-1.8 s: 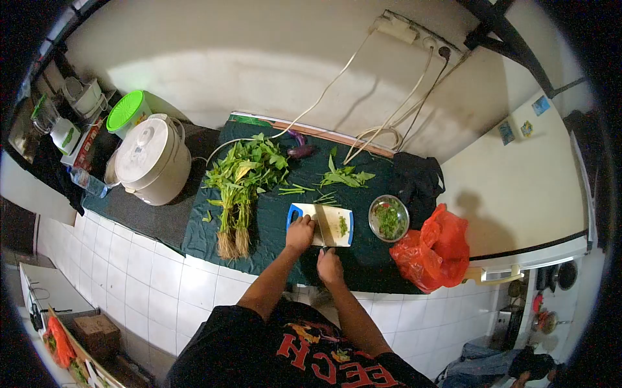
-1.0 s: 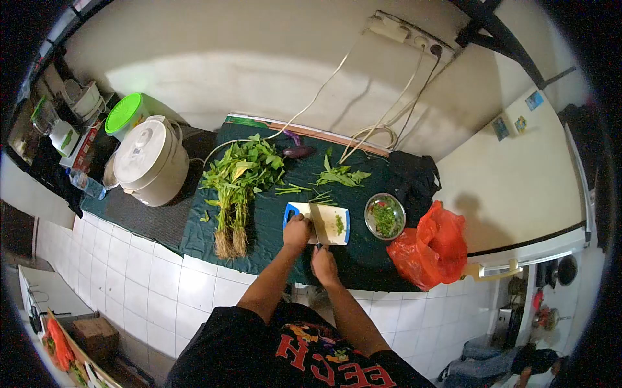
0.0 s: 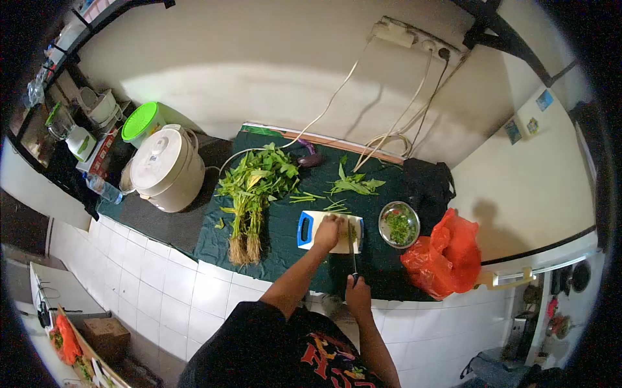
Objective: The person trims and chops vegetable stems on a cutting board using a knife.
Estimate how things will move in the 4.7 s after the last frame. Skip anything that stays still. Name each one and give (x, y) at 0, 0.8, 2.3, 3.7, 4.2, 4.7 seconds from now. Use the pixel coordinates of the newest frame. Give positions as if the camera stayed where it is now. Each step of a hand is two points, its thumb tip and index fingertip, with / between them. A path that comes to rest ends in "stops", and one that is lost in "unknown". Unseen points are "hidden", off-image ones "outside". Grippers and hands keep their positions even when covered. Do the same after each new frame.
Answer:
kitchen knife: (353, 254) (337, 254) (341, 239) (336, 235) (336, 227) (336, 227)
short green vegetable stem: hidden (327, 204) (329, 233) stops
left hand: (339, 227)/(342, 221) (324, 208)/(324, 205) (320, 239)/(327, 235) (316, 241)/(326, 234) (318, 237)/(318, 221) (320, 235)/(305, 213)
right hand: (350, 276)/(355, 284) (335, 275)/(343, 279) (339, 260)/(343, 266) (331, 252)/(337, 258) (331, 249)/(336, 255) (332, 247)/(337, 253)

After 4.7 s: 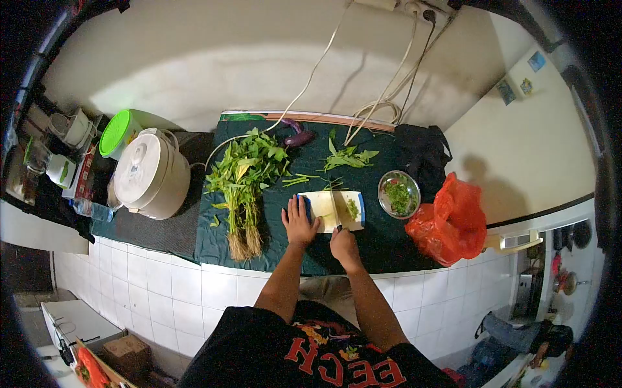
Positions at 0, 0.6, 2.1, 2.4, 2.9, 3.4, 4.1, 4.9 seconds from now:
kitchen knife: (335, 207) (333, 209) (326, 205) (325, 209) (323, 200) (322, 207) (318, 207) (322, 217)
right hand: (335, 228)/(340, 233) (331, 233)/(337, 236) (327, 228)/(332, 231) (325, 230)/(331, 235) (326, 225)/(332, 231) (323, 228)/(328, 233) (319, 231)/(325, 235) (324, 240)/(332, 240)

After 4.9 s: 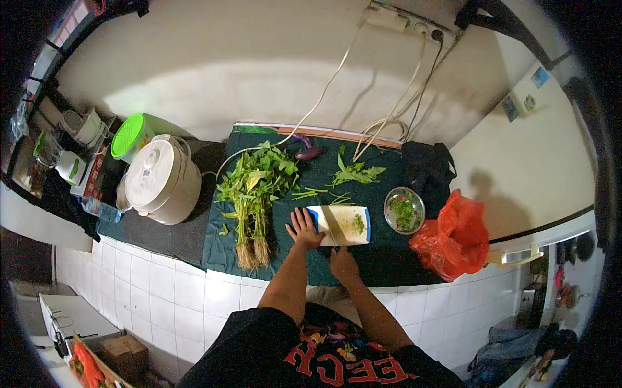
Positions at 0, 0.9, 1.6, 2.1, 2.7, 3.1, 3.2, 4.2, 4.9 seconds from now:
kitchen knife: (329, 230) (345, 243) (362, 247) (358, 240) (348, 226) (344, 227) (345, 228) (343, 228) (339, 216)
thin green vegetable stem: hidden (344, 197) (349, 193) (334, 218) (337, 227) stops
left hand: (325, 233)/(302, 209) (323, 218)/(327, 215) (346, 194)/(344, 194) (327, 223)/(327, 219) (328, 234)/(334, 228) stops
right hand: (330, 252)/(338, 253) (351, 273)/(360, 274) (359, 272)/(368, 273) (357, 264)/(366, 261) (354, 249)/(360, 254) (351, 251)/(358, 255) (351, 252)/(358, 256) (343, 249)/(348, 254) (341, 240)/(345, 246)

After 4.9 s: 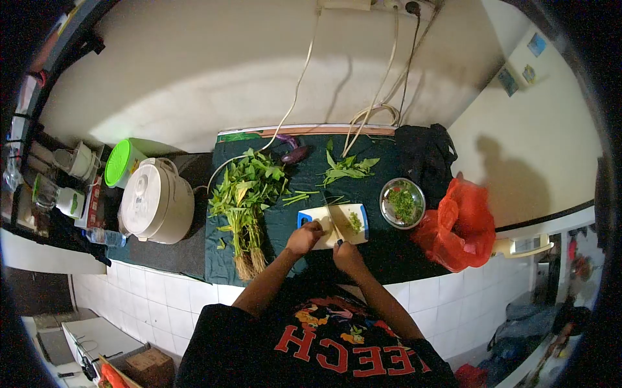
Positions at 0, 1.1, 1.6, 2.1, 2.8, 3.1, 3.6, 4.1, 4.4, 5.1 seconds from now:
kitchen knife: (331, 219) (327, 214) (324, 216) (325, 222) (321, 218) (319, 218) (320, 222) (320, 227) (317, 222) (316, 222)
left hand: (318, 236)/(325, 232) (319, 238)/(323, 233) (315, 239)/(321, 231) (315, 243)/(322, 235) (314, 238)/(312, 234) stops
right hand: (336, 244)/(342, 249) (331, 238)/(338, 244) (330, 240)/(336, 244) (330, 244)/(336, 250) (328, 243)/(335, 247) (326, 244)/(334, 249) stops

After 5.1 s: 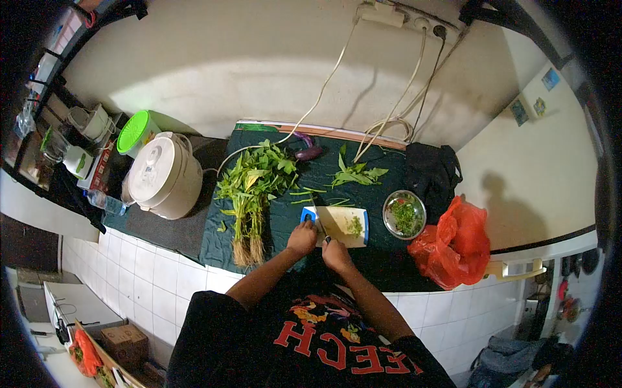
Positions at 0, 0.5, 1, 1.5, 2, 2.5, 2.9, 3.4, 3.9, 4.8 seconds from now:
kitchen knife: (320, 219) (320, 223) (319, 223) (319, 223) (320, 227) (316, 226) (315, 226) (345, 230) (342, 227) (373, 262)
left hand: (314, 236)/(313, 232) (315, 235)/(314, 231) (315, 239)/(315, 233) (311, 231)/(311, 230) (310, 234)/(310, 231) (311, 236)/(310, 232) (314, 235)/(312, 232) (331, 235)/(337, 228) (338, 245)/(359, 242) (345, 206)/(344, 204)
right hand: (323, 242)/(329, 248) (321, 243)/(328, 249) (321, 243)/(326, 250) (323, 243)/(330, 249) (322, 248)/(329, 254) (317, 246)/(324, 253) (316, 247)/(322, 253) (345, 250)/(351, 257) (354, 260)/(366, 259) (376, 291)/(385, 291)

